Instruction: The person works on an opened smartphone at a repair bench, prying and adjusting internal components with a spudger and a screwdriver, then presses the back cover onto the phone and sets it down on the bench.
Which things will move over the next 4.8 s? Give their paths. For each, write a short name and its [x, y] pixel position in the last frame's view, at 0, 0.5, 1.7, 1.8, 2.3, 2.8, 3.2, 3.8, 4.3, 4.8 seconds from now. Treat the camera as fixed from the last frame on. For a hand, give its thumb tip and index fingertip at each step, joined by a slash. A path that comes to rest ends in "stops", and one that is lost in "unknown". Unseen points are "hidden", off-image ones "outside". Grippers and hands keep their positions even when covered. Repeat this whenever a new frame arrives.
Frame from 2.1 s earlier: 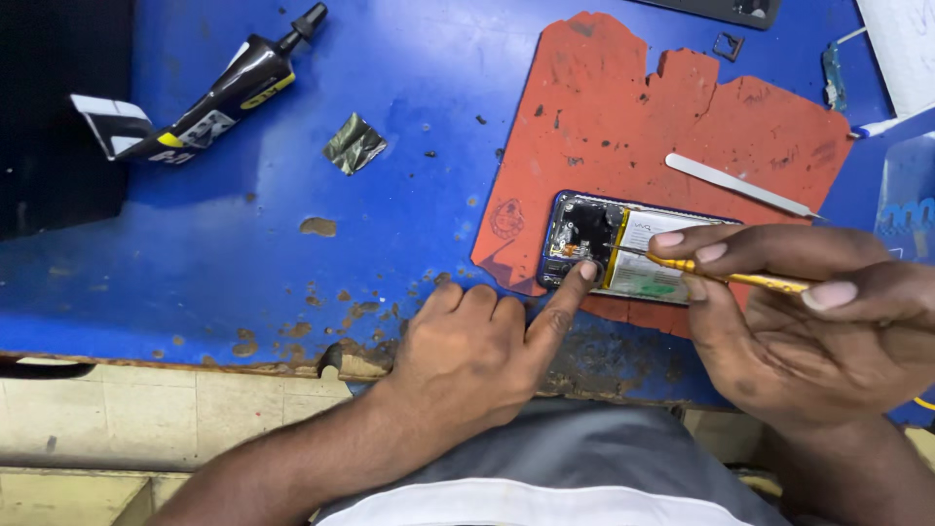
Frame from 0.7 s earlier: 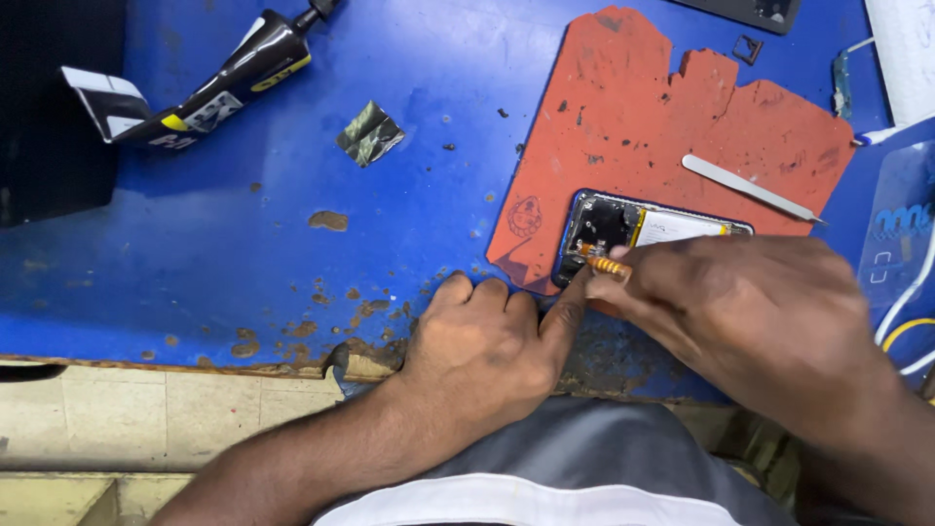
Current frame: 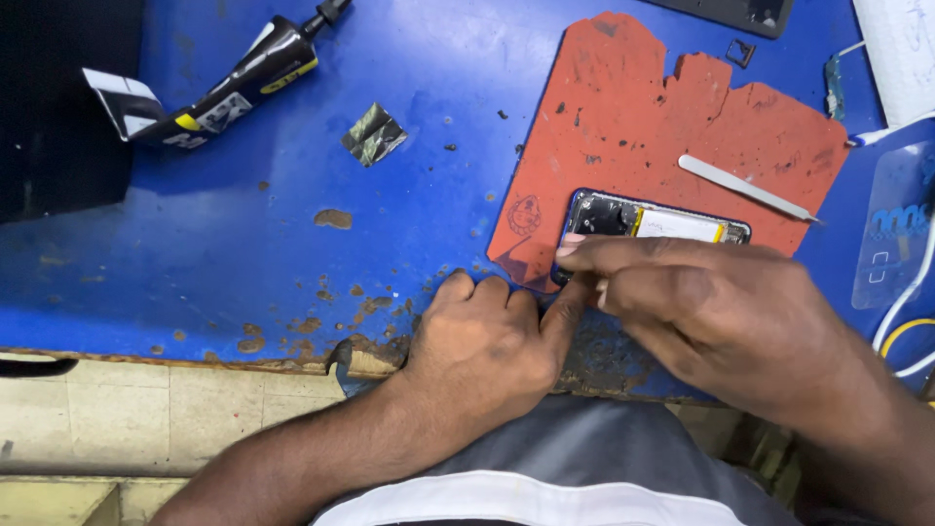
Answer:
gold precision screwdriver: [606, 262] [601, 262] [843, 70] [832, 77] [741, 79] [715, 234] [675, 245] [678, 257] [603, 291] [587, 293]
left hand: [544, 329]/[574, 274] [546, 327]/[576, 274] [550, 334]/[604, 268] [550, 336]/[603, 269] [547, 337]/[601, 272] [554, 346]/[599, 277] [555, 345]/[597, 275] [554, 341]/[590, 279] [546, 348]/[563, 302] [533, 351]/[550, 311]
right hand: [602, 297]/[636, 281] [602, 295]/[629, 268] [804, 105]/[886, 67] [789, 106]/[868, 80] [708, 87]/[795, 68] [695, 236]/[779, 205] [652, 258]/[720, 220] [645, 268]/[719, 234] [597, 321]/[624, 310] [570, 304]/[600, 295]

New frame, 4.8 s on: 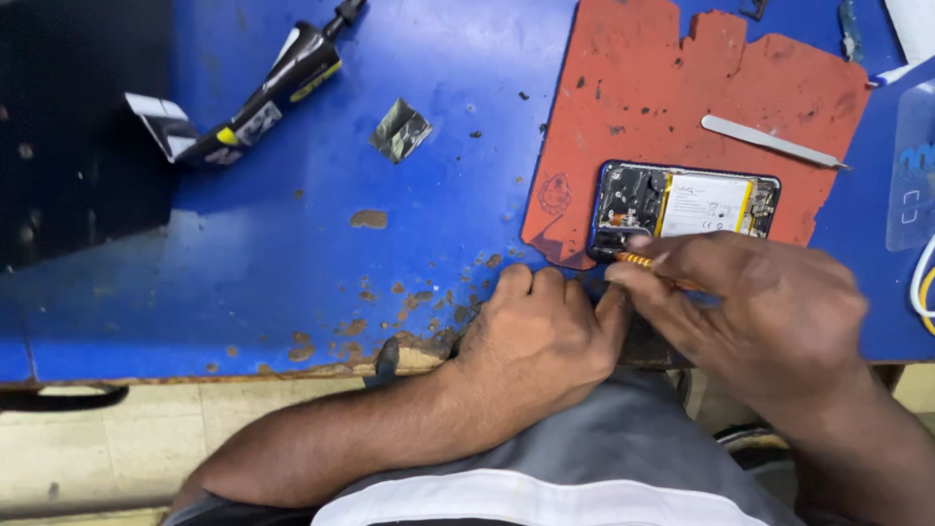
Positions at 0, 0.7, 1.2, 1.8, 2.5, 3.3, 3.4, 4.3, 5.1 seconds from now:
gold precision screwdriver: [643, 262] [802, 217] outside hidden hidden [846, 16] [803, 73] [759, 113] [763, 115]
left hand: [592, 326]/[604, 284] [571, 338]/[570, 318] [586, 332]/[614, 267] [582, 94]/[622, 52] [562, 154]/[582, 117] [587, 102]/[595, 42] [599, 117]/[603, 42] [578, 111]/[576, 90] [573, 108]/[577, 88]
right hand: [626, 274]/[657, 262] [617, 301]/[637, 270] [910, 149]/[914, 134] outside outside [797, 38]/[865, 38] [766, 85]/[849, 80] [726, 120]/[847, 112] [715, 117]/[852, 114]

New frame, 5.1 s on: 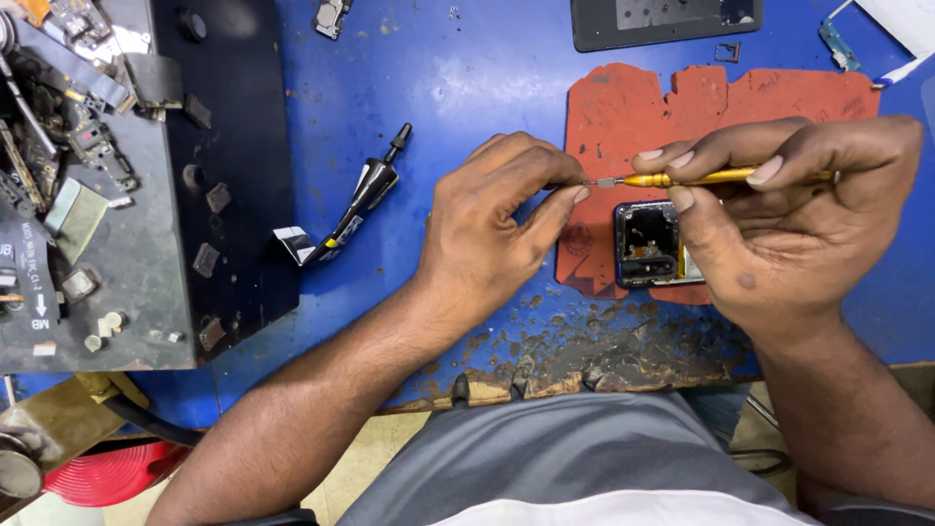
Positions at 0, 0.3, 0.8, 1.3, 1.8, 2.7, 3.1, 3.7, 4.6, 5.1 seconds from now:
gold precision screwdriver: [719, 177] [720, 177] [867, 200] [788, 222] [798, 223] [770, 200] [754, 194] [729, 185] [769, 197] [770, 189]
left hand: [576, 192]/[574, 179] [576, 192]/[571, 180] [591, 222]/[594, 205] [633, 282]/[641, 259] [631, 277]/[641, 256] [664, 293]/[665, 258] [669, 279]/[666, 255] [659, 282]/[656, 265] [632, 267]/[624, 263] [632, 258]/[624, 241]
right hand: [685, 182]/[785, 168] [689, 185]/[783, 169] [810, 202]/[883, 172] [754, 223]/[826, 210] [736, 214]/[793, 195] [725, 211]/[770, 167] [760, 243]/[741, 217] [743, 221]/[765, 186] [733, 209]/[743, 179] [734, 220]/[751, 186]

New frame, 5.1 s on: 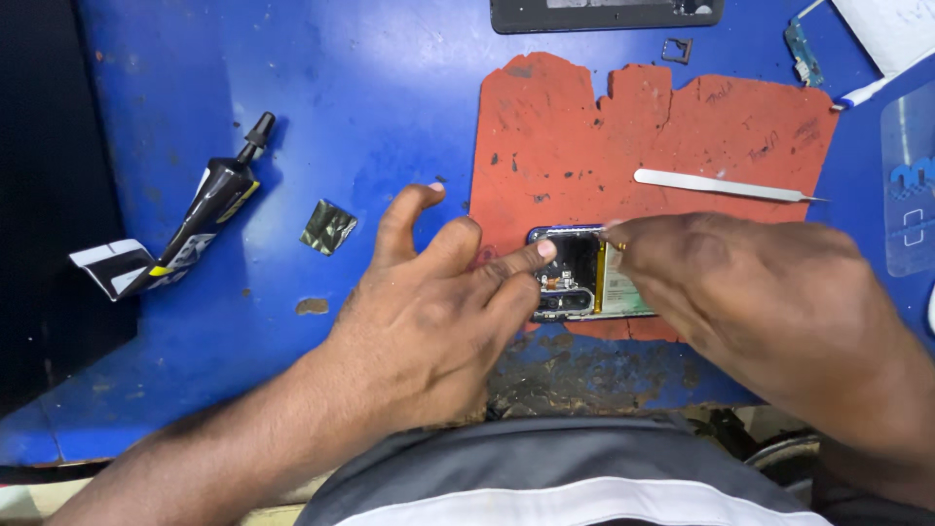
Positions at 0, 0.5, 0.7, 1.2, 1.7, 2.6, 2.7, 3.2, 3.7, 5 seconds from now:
gold precision screwdriver: [669, 255] [671, 246] [755, 228] [681, 313] [667, 311] [628, 289] [619, 283] [572, 267] [559, 268] hidden
left hand: [513, 316]/[508, 292] [480, 314]/[512, 285] [495, 309]/[518, 294] [546, 295]/[528, 287] [544, 296]/[523, 292] [508, 292]/[520, 246] [500, 293]/[508, 272] [493, 296]/[498, 278] [500, 329]/[518, 280] [482, 318]/[513, 268]
right hand: [628, 283]/[646, 252] [635, 267]/[668, 223] [706, 227]/[701, 210] [637, 300]/[683, 286] [626, 302]/[695, 314] [608, 288]/[659, 293] [600, 289]/[644, 296] [562, 279]/[612, 258] [564, 278]/[593, 279] unknown

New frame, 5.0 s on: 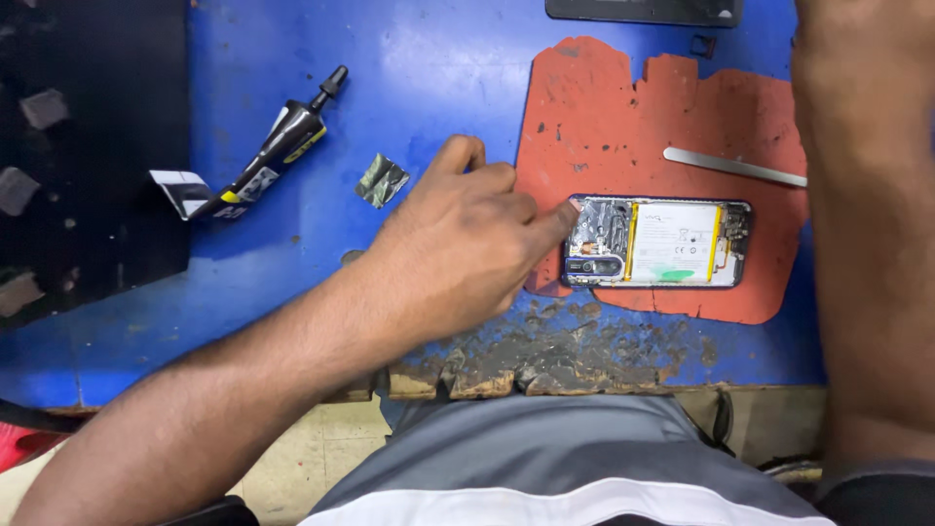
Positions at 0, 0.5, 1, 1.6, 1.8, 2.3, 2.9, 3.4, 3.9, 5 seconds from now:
gold precision screwdriver: hidden hidden hidden [709, 136] [723, 141] [726, 164] [752, 247] [703, 308] hidden hidden
left hand: [531, 256]/[563, 207] [516, 229]/[543, 183] [519, 217]/[530, 187] [567, 198]/[562, 176] [564, 195]/[553, 180] [564, 194]/[555, 180] [573, 264]/[585, 160] [571, 306]/[611, 270] [563, 306]/[608, 269] [535, 290]/[547, 282]

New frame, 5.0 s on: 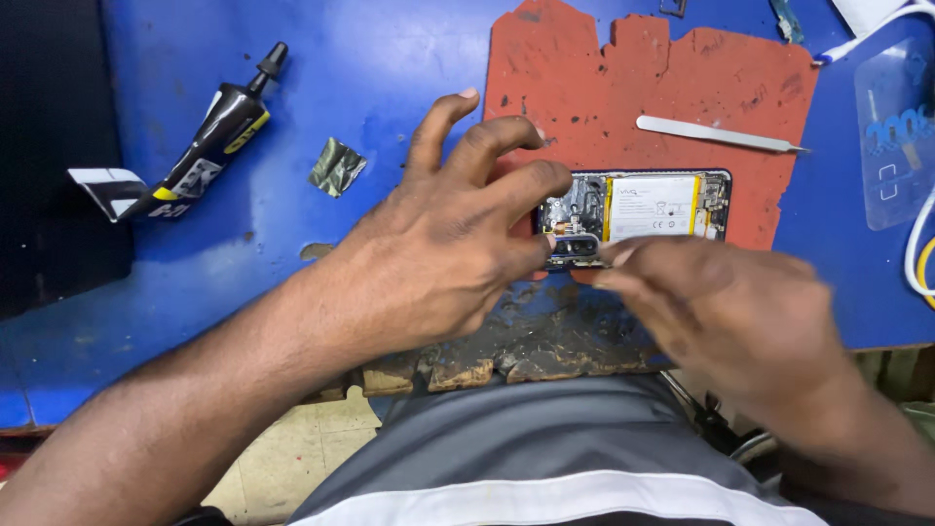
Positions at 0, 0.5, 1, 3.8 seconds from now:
left hand: [505, 273]/[517, 265] [508, 242]/[514, 226] [499, 188]/[516, 160] [584, 450]/[519, 432]

